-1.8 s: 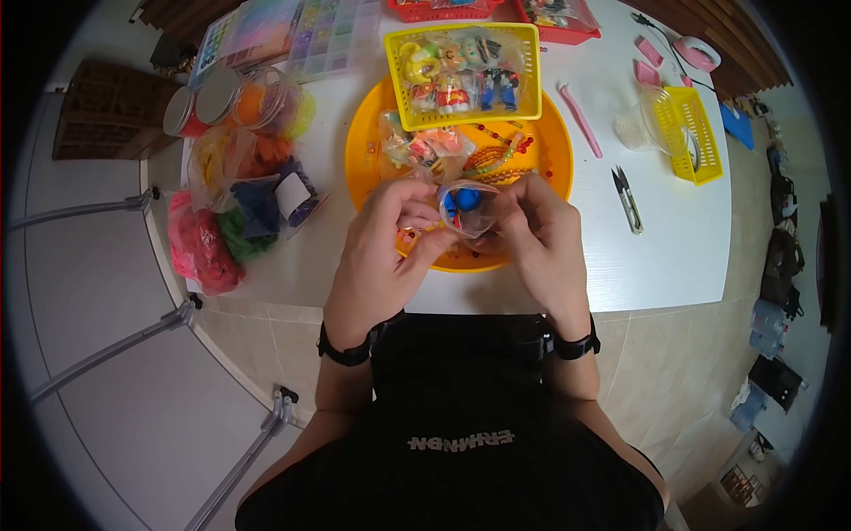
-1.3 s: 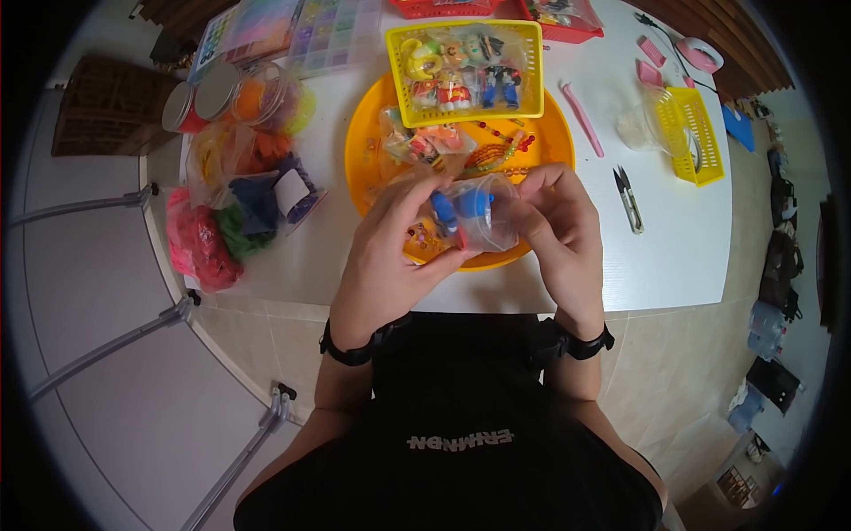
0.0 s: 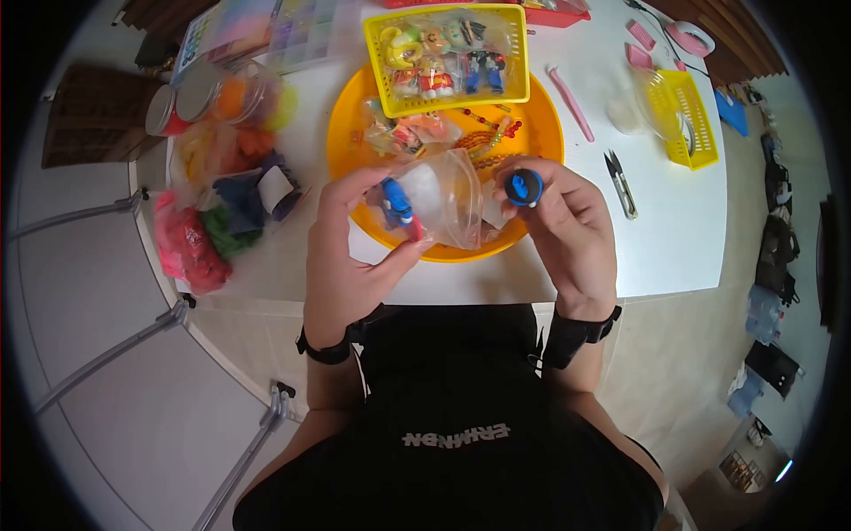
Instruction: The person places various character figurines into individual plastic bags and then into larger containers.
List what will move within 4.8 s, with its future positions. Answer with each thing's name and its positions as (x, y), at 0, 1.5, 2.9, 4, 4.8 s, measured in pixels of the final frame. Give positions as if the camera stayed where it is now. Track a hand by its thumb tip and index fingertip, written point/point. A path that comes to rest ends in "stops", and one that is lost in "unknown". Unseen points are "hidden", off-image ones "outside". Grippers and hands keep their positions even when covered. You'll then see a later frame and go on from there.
zip bag with white label and blue figurine body: (432, 202) (436, 226) (440, 212) (442, 225) (442, 222)
figurine head with blue cap: (524, 187) (517, 201) (516, 194) (480, 215) (474, 211)
left hand: (418, 236)/(382, 173) (418, 225)/(420, 203) (416, 222)/(410, 201) (420, 225)/(419, 204) (437, 236)/(431, 202)
right hand: (553, 187)/(504, 176) (549, 191)/(495, 183) (546, 182)/(503, 182) (484, 235)/(494, 202) (475, 228)/(487, 203)

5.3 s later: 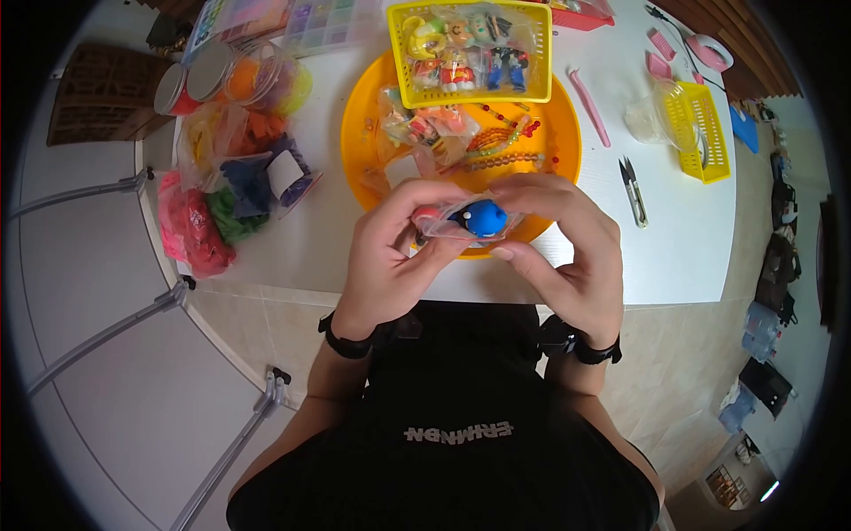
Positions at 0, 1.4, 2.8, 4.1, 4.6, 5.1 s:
zip bag with white label and blue figurine body: (455, 222) (464, 220) (457, 229) (458, 237) stops
figurine head with blue cap: (484, 218) (476, 210) (465, 216) (465, 225) stops
left hand: (463, 236)/(460, 193) (439, 204)/(466, 178) (438, 203)/(448, 187) (445, 212)/(446, 200) (433, 204)/(436, 193) (446, 211)/(449, 200)
right hand: (501, 246)/(510, 201) (502, 206)/(504, 194) (482, 209)/(485, 194) (479, 213)/(481, 204) stops

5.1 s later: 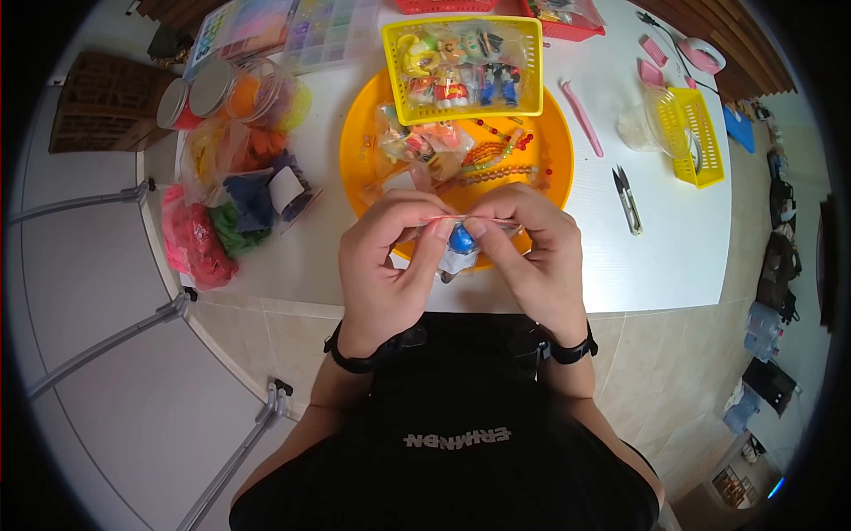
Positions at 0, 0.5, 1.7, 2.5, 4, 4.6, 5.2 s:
zip bag with white label and blue figurine body: (456, 252) (463, 233) (423, 63) (422, 62) (411, 91) stops
figurine head with blue cap: (461, 239) (467, 215) (424, 45) (419, 42) (408, 64) stops
bagged small figurine with white paper slip: (404, 182) hidden hidden hidden (414, 213) (413, 211) (427, 228)
bagged pink-orange figurine: (439, 138) (439, 138) (439, 138) (439, 138) hidden (435, 151) (449, 186)
left hand: (441, 226)/(443, 216) (440, 213)/(437, 175) (465, 163)/(434, 79) (447, 163)/(423, 79) (391, 227)/(389, 200) (380, 218)/(392, 187) (409, 192)/(402, 158)
right hand: (474, 227)/(476, 219) (480, 199)/(484, 189) (454, 31)/(451, 26) (487, 52)/(476, 42) (456, 203)/(429, 173) (444, 227)/(440, 207) (462, 258)/(463, 230)

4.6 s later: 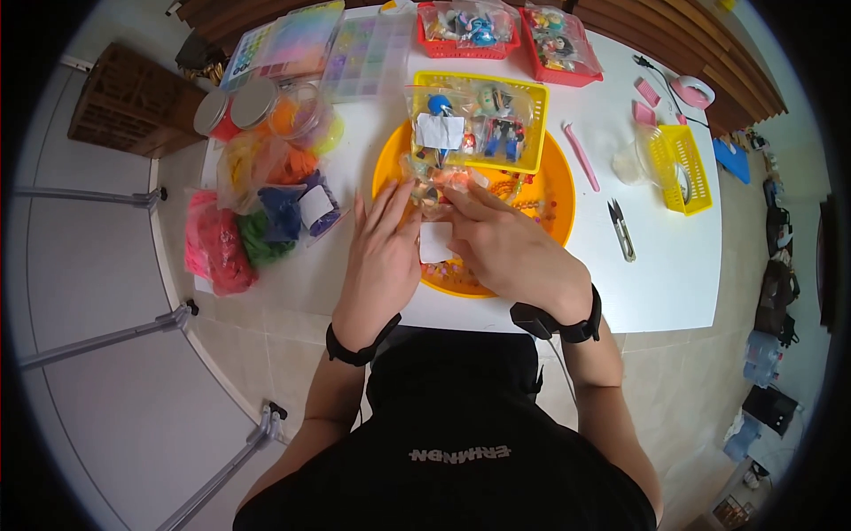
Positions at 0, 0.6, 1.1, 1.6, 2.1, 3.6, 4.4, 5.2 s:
blonde princess figurine in light blue dress: (418, 179) (415, 178) (413, 196) (475, 249) (489, 236) (502, 252) (485, 250) (438, 233)
clear plastic wrapper of the princess figurine: (415, 173) (414, 172) (413, 194) (465, 243) (477, 228) (498, 250) (493, 246) (474, 241)
bagged small figurine with white paper slip: (435, 232) (449, 244) (446, 243) (451, 256) stops
bagged pink-orange figurine: (459, 179) (471, 207) (477, 203) stops
left hand: (404, 237)/(416, 211) (432, 215)/(428, 186) (413, 221)/(412, 204) (464, 267)/(443, 200) (447, 238)/(441, 226) (481, 272)/(478, 235) (476, 270)/(467, 228) (425, 244)/(419, 205)
right hand: (462, 247)/(459, 229) (479, 271)/(479, 248) (483, 262)/(484, 241) (486, 243)/(475, 214) (503, 239)/(513, 216) (520, 239)/(531, 219) (525, 237)/(533, 225) (520, 248)/(518, 259)

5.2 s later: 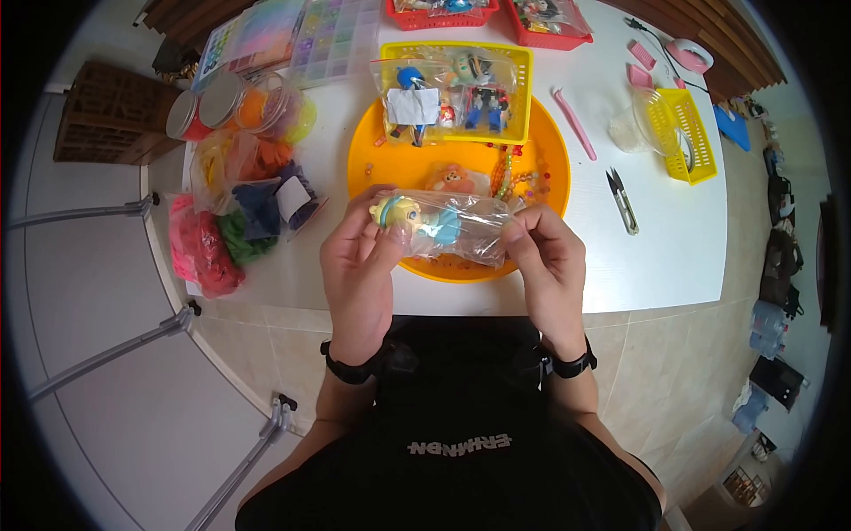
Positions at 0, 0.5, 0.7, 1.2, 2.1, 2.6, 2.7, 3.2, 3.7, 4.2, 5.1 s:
blonde princess figurine in light blue dress: (415, 219) (420, 223) (420, 222) (446, 242) (449, 245) (444, 241) (447, 242) (412, 211) (433, 240) (466, 238) (468, 238)
clear plastic wrapper of the princess figurine: (455, 224) (466, 227) (468, 224) (471, 239) (459, 234) (457, 248) (457, 251) (453, 225) (480, 233) (473, 222) (461, 200)
left hand: (402, 232)/(393, 188) (408, 232)/(400, 198) (413, 234)/(400, 200) (448, 258)/(438, 212) (453, 258)/(443, 221) (447, 253)/(439, 216) (438, 253)/(443, 211) (375, 220)/(381, 188) (409, 230)/(398, 190) (459, 275)/(448, 191) (458, 284)/(457, 199)
right hand: (509, 229)/(507, 241) (532, 227)/(528, 235) (530, 224)/(527, 227) (480, 235)/(479, 222) (473, 246)/(469, 225) (477, 246)/(475, 234) (475, 246)/(473, 234) (489, 241)/(486, 214) (468, 277)/(481, 202) (453, 298)/(473, 193) (482, 278)/(486, 201)

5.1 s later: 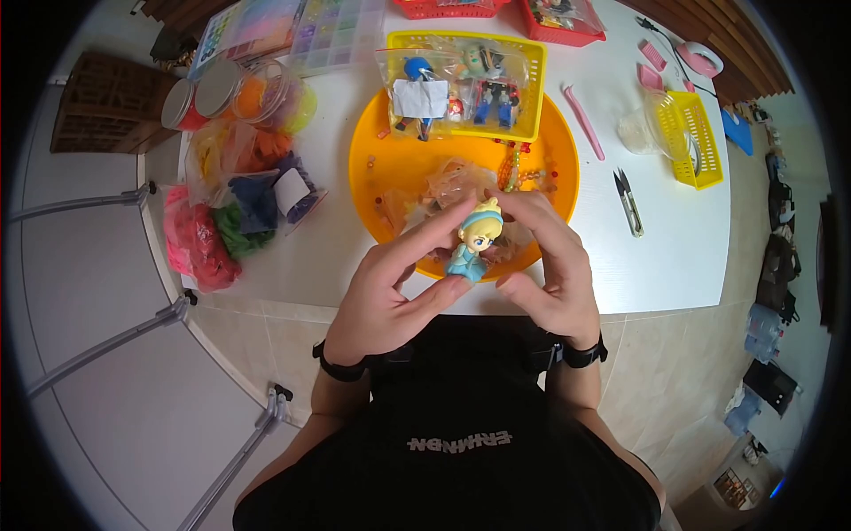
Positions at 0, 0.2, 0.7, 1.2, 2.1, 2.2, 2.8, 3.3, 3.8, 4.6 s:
blonde princess figurine in light blue dress: (476, 240) (477, 243) (482, 265) (483, 264) (484, 265) (484, 264) (491, 263) (490, 256) (481, 242) (486, 241)
left hand: (464, 287)/(466, 199) (462, 281)/(475, 204) (468, 294)/(453, 214) (461, 290)/(454, 236) (472, 312)/(457, 239) (472, 314)/(455, 239) (466, 299)/(480, 277) (458, 284)/(482, 265) (481, 286)/(491, 255) (476, 284)/(491, 249)
right hand: (489, 282)/(497, 202) (501, 250)/(502, 207) (525, 269)/(519, 230) (525, 274)/(522, 238) (529, 269)/(522, 232) (529, 269)/(522, 232) (520, 209)/(495, 216) (528, 191)/(492, 214) (510, 213)/(486, 186) (519, 221)/(495, 190)

